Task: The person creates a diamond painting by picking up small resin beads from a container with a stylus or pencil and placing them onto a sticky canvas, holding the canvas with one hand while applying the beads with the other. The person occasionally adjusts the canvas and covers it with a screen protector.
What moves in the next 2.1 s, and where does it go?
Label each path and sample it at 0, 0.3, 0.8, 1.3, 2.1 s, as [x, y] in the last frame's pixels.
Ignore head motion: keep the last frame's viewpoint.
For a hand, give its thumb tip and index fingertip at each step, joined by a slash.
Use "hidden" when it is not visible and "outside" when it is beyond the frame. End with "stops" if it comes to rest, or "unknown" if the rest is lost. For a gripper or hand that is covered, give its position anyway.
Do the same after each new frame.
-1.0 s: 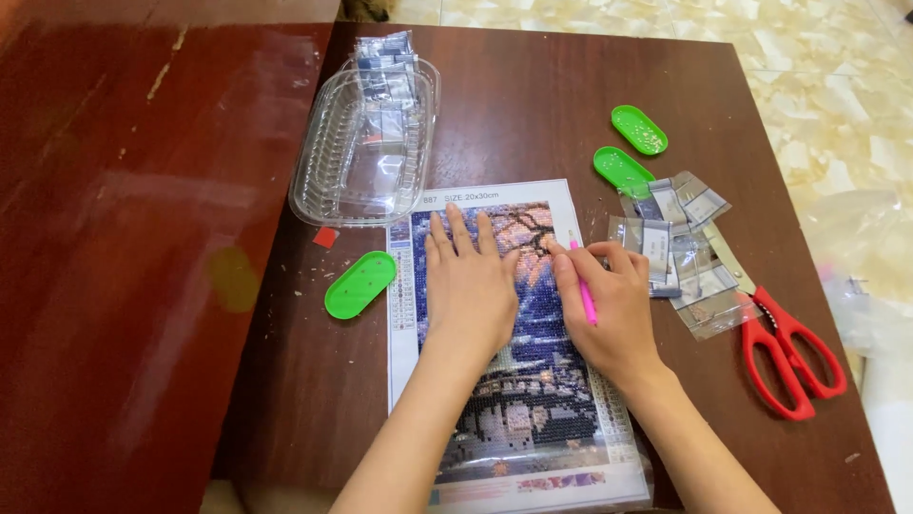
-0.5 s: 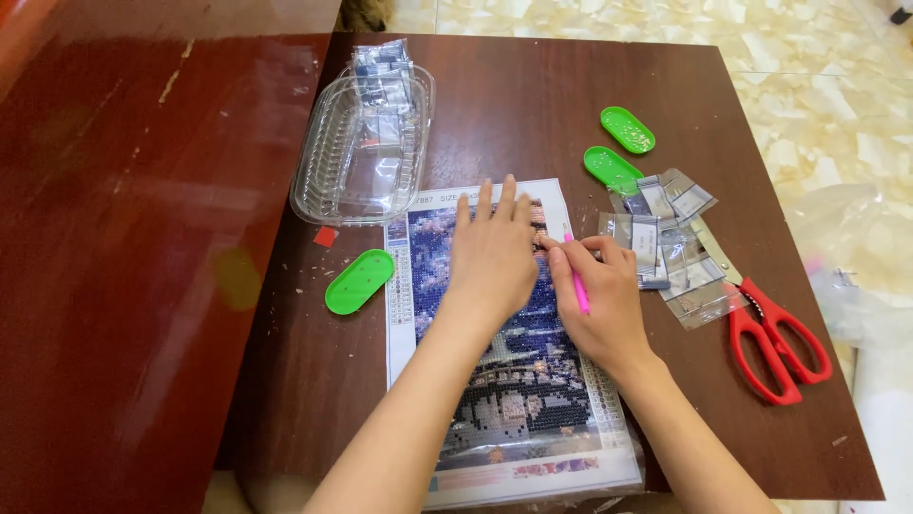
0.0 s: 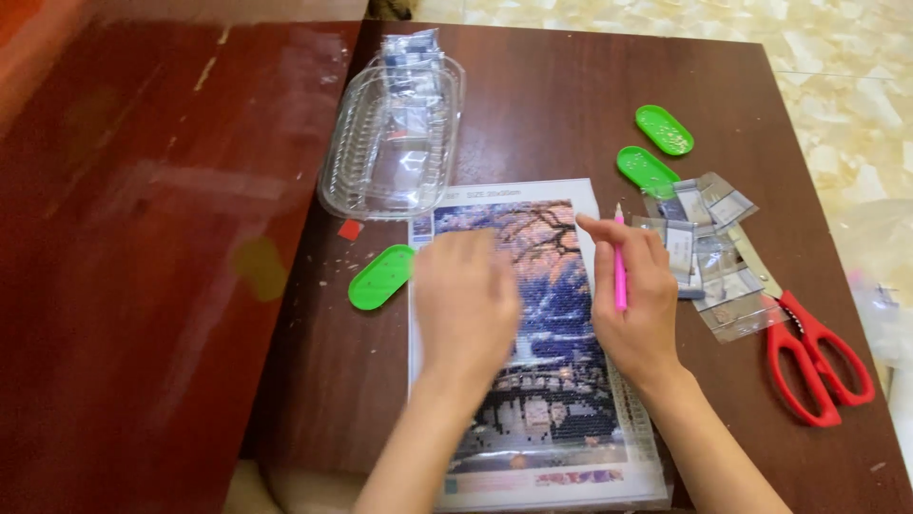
pink stylus pen: [619, 263] [601, 266] [574, 245] stops
green oval bead tray: [382, 277] [389, 275] [505, 278] [511, 282] [512, 283]
left hand: [507, 257]/[495, 236] [401, 304]/[345, 249] [510, 312]/[454, 234] [513, 316]/[472, 249] [516, 314]/[478, 252]
right hand: [603, 243]/[582, 223] [578, 243]/[546, 228] [542, 234]/[530, 252] [542, 232]/[536, 261] [539, 235]/[531, 261]

